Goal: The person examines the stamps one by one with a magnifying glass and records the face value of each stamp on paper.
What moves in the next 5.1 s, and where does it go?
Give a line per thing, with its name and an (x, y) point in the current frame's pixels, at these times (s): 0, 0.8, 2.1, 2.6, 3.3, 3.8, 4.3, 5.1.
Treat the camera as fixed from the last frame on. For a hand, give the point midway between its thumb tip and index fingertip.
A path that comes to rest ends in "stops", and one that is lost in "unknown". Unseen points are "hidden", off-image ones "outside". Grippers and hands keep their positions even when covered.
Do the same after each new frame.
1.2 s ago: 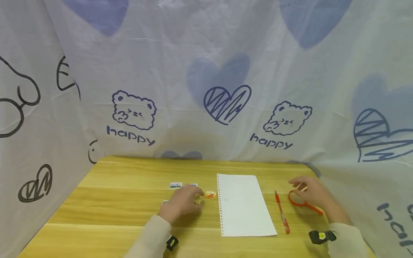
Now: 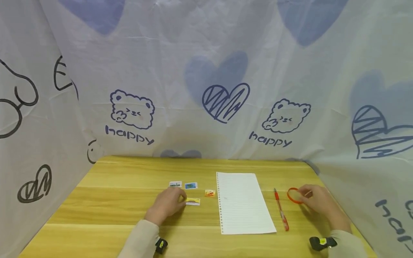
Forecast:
orange-red magnifying glass: (299, 199) (301, 199) (300, 198) (295, 195) (263, 186) (238, 188) (221, 191) (209, 195)
right hand: (291, 192) (298, 195) (302, 200) (296, 196) (266, 187) (243, 187) (227, 189) (215, 192)

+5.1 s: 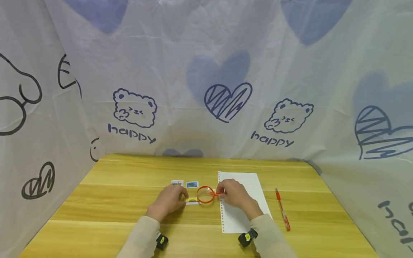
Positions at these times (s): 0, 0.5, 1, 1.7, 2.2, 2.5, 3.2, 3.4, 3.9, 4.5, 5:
orange-red magnifying glass: (210, 194) (206, 196) (205, 198) (211, 194) (230, 192) (241, 192) (270, 192) (277, 194) (293, 197) (302, 199) (303, 202)
right hand: (216, 191) (212, 193) (211, 194) (217, 192) (236, 190) (247, 190) (273, 193) (281, 195) (295, 198) (303, 201) (305, 202)

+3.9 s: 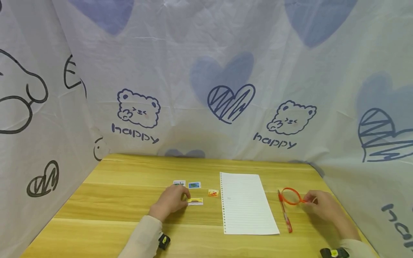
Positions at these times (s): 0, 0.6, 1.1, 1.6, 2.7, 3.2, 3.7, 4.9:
orange-red magnifying glass: (296, 199) (304, 202) (306, 204) stops
left hand: (189, 198) (189, 198) (189, 198) (189, 198) (193, 196) (213, 200) (222, 206) (221, 210)
right hand: (297, 200) (306, 203) (307, 204) (307, 205) (283, 194) (277, 195) (276, 196) (272, 198)

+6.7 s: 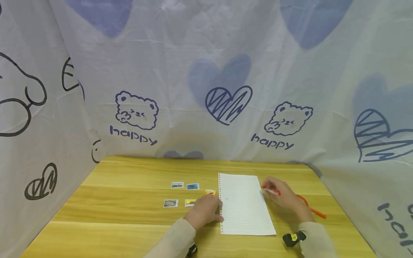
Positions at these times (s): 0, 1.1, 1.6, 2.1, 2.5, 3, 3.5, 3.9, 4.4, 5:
red pen: (271, 191) (256, 179) (256, 179) (252, 182) (250, 183) (247, 185) stops
right hand: (259, 186) (245, 184) (243, 183) (238, 186) (235, 188) (231, 190) stops

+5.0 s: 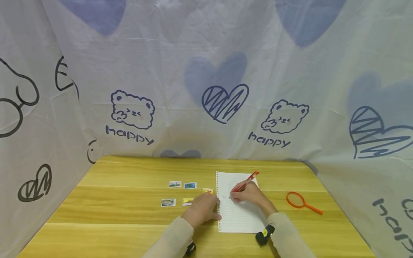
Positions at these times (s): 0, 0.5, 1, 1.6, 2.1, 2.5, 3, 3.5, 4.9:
red pen: (245, 184) (246, 184) (245, 184) (246, 183) (247, 183) (247, 183) (247, 183) (250, 181) (269, 194)
right hand: (229, 191) (230, 190) (230, 191) (230, 190) (231, 189) (231, 190) (231, 191) (233, 188) (259, 183)

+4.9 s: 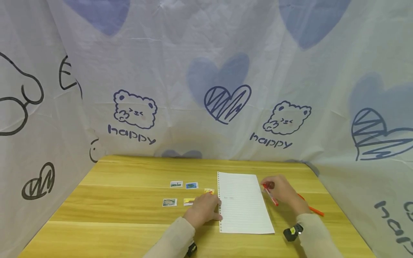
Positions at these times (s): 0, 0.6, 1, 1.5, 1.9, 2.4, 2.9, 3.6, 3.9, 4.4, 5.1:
red pen: (270, 195) (277, 201) (279, 208) (282, 211) stops
right hand: (260, 184) (266, 188) (271, 191) (273, 192) (273, 192) (272, 193) (271, 191) (284, 189) (292, 192) (300, 197) (302, 201)

